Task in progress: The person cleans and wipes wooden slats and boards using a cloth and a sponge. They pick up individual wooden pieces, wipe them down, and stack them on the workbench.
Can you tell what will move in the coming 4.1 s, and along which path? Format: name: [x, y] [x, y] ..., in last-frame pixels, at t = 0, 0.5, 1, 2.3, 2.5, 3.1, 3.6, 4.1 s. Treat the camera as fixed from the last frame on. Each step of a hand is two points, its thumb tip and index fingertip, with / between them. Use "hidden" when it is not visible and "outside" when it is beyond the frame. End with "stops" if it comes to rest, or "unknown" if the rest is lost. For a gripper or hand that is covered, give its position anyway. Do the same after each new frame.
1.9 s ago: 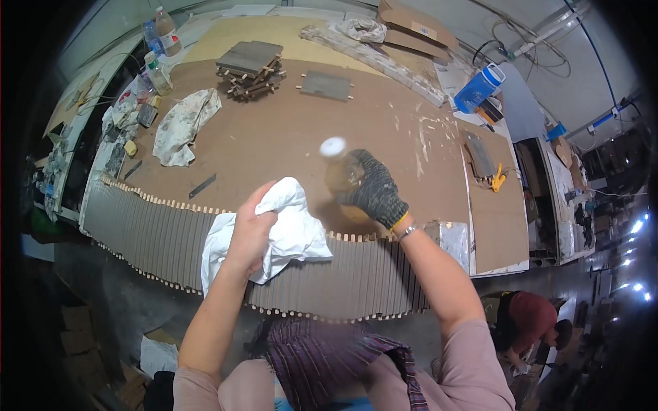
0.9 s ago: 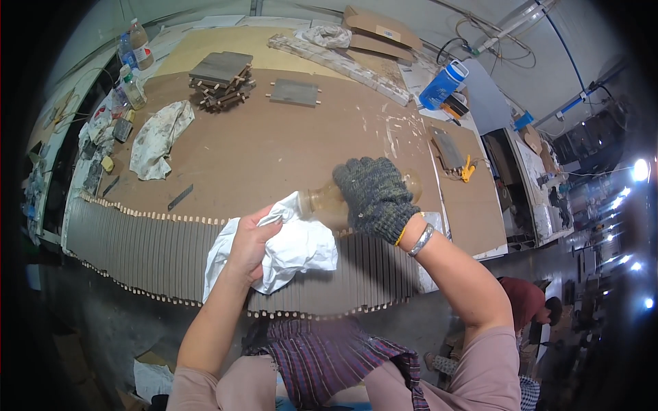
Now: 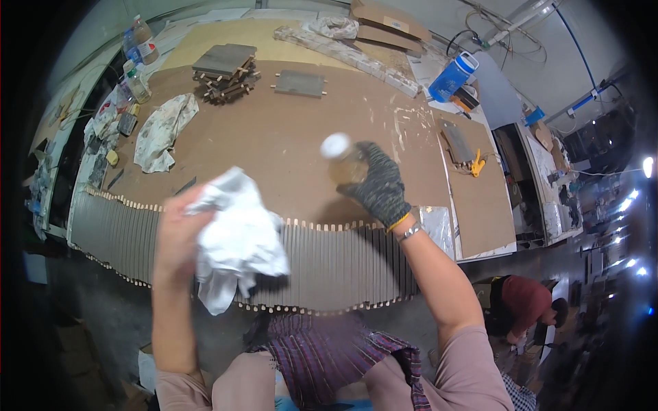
clean white cloth: [236, 236] [214, 251] [220, 238] [251, 214] [257, 226] [284, 224] [300, 217] [317, 221]
left hand: [215, 216]/[229, 185] [279, 256]/[289, 235] [267, 273]/[286, 251] [307, 247]/[312, 230] [322, 288]/[328, 276] [305, 273]/[320, 259] [328, 268]/[334, 262] [329, 269]/[353, 261]
right hand: [341, 184]/[354, 153] [367, 201]/[381, 180] [334, 299]/[327, 281] [333, 308]/[331, 295] [349, 316]/[347, 310] [350, 311]/[346, 303] [348, 313]/[344, 304] [362, 312]/[361, 302]

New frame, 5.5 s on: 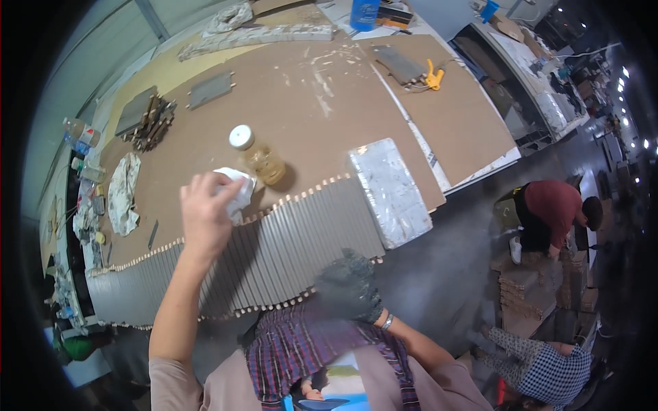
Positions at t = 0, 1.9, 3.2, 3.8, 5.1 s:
clean white cloth: [236, 193] [177, 281] [201, 217] [195, 198] [279, 219]
plastic-wrapped white block: [390, 192] [390, 192] [390, 192] [390, 192] [323, 98]
left hand: [220, 199]/[239, 179] [240, 263]/[238, 243] [210, 135]/[204, 121] [236, 214]/[236, 189] [353, 270]/[380, 254]
right hand: [327, 291]/[317, 282] [285, 304]/[275, 294] [280, 303]/[267, 293] [338, 273]/[342, 248] [340, 136]/[324, 107]

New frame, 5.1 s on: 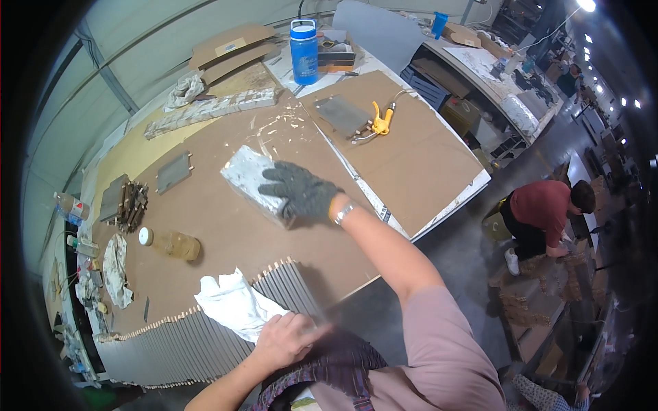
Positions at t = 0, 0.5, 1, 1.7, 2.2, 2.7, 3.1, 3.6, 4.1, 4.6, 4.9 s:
clean white cloth: [236, 303] [240, 305] [241, 303] [187, 269] [323, 215] [342, 216] [312, 239] [253, 193] [282, 201] [303, 253] [245, 225]
gray wooden board with dowels: [308, 291] [308, 291] [317, 292] [376, 283] [436, 271] [396, 246] [374, 260] [345, 281] [348, 283] [359, 238] [369, 256]
left hand: [310, 339]/[331, 325] [313, 339]/[332, 324] [305, 335]/[305, 322] [178, 290]/[173, 277] [316, 222]/[319, 220] [353, 229]/[356, 211] [330, 261]/[332, 236] [264, 210]/[259, 182] [282, 226]/[283, 193] [290, 271]/[292, 247] [235, 231]/[234, 208]
right hand: [285, 213]/[262, 191] [315, 266]/[310, 245] [315, 299]/[308, 280] [390, 304]/[388, 281] [450, 276]/[443, 266] [407, 282]/[405, 248] [380, 252]/[360, 240] [365, 270]/[337, 258] [393, 263]/[336, 251] [416, 214]/[342, 202] [435, 231]/[347, 210]

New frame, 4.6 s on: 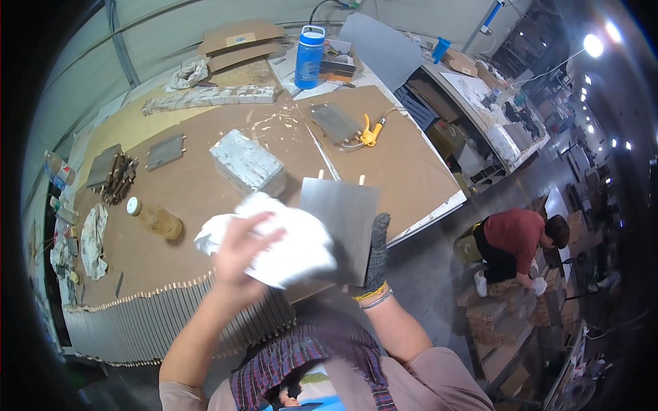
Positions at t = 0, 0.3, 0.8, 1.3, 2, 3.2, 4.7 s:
clean white cloth: [283, 242] [229, 211] [258, 232] [238, 224] stops
gray wooden board with dowels: [339, 230] [347, 246] [341, 245] hidden hidden [109, 284] [141, 288]
yellow and gray sponge: [72, 282] [72, 282] [72, 282] [72, 282] [76, 280] [99, 312] [123, 319]
left hand: [271, 255]/[278, 231] [221, 213]/[224, 190] [256, 263]/[251, 241] [199, 335]/[197, 328] [76, 284]/[75, 276] [106, 322]/[100, 298] [135, 328]/[125, 312]
right hand: [393, 214]/[327, 196] [409, 229]/[331, 204] [398, 236]/[328, 202] unknown

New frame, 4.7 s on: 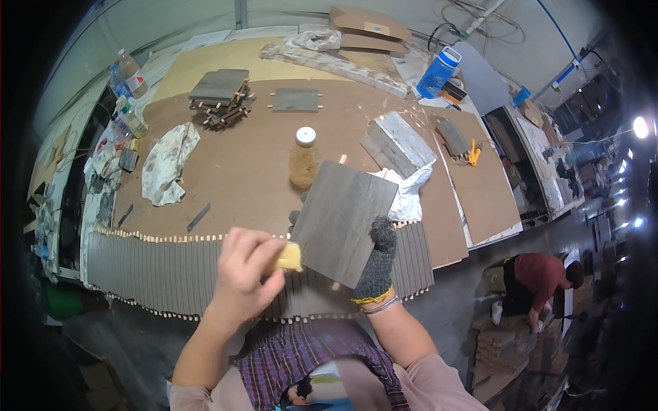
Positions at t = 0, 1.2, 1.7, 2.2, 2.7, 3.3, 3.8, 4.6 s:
gray wooden board with dowels: [341, 223] [331, 234] [319, 263] [303, 279] [318, 258] [315, 237] [329, 238] [306, 262]
yellow and gray sponge: [287, 257] [332, 245] [237, 197] [245, 213] [281, 250] [324, 318] [277, 278] [256, 215]
left hand: [283, 272]/[288, 248] [321, 250]/[302, 223] [241, 211]/[234, 199] [250, 230]/[251, 204] [273, 248]/[292, 228] [323, 308]/[328, 284] [268, 281]/[271, 265] [272, 228]/[261, 210]
right hand: [387, 216]/[331, 190] [311, 286]/[302, 236] [339, 270]/[314, 252] [331, 260]/[311, 240] [326, 234]/[302, 225] [357, 213]/[308, 207] [380, 208]/[317, 193] [318, 285]/[299, 215]

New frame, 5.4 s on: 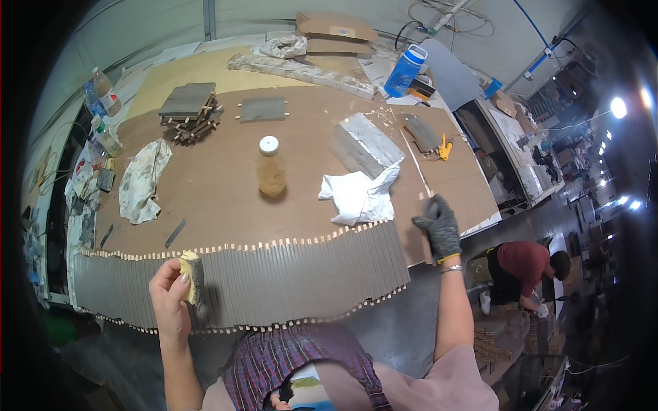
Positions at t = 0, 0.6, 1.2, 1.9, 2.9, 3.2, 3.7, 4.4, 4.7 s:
gray wooden board with dowels: [428, 230] [404, 240] hidden hidden hidden hidden hidden hidden hidden
yellow and gray sponge: [191, 277] [223, 282] [169, 273] [108, 278] [73, 226] [82, 220] stops
left hand: [186, 275]/[191, 265] [214, 293]/[214, 255] [110, 264]/[110, 249] [77, 234]/[79, 231] [83, 203]/[84, 202] [80, 203]/[81, 204] [79, 215]/[79, 216] [80, 219]/[80, 221] [80, 221]/[80, 222]
right hand: [415, 222]/[435, 197] [303, 247]/[287, 248] [172, 281]/[172, 273] [106, 280]/[112, 270] [74, 222]/[75, 223] [82, 218]/[83, 219] stops

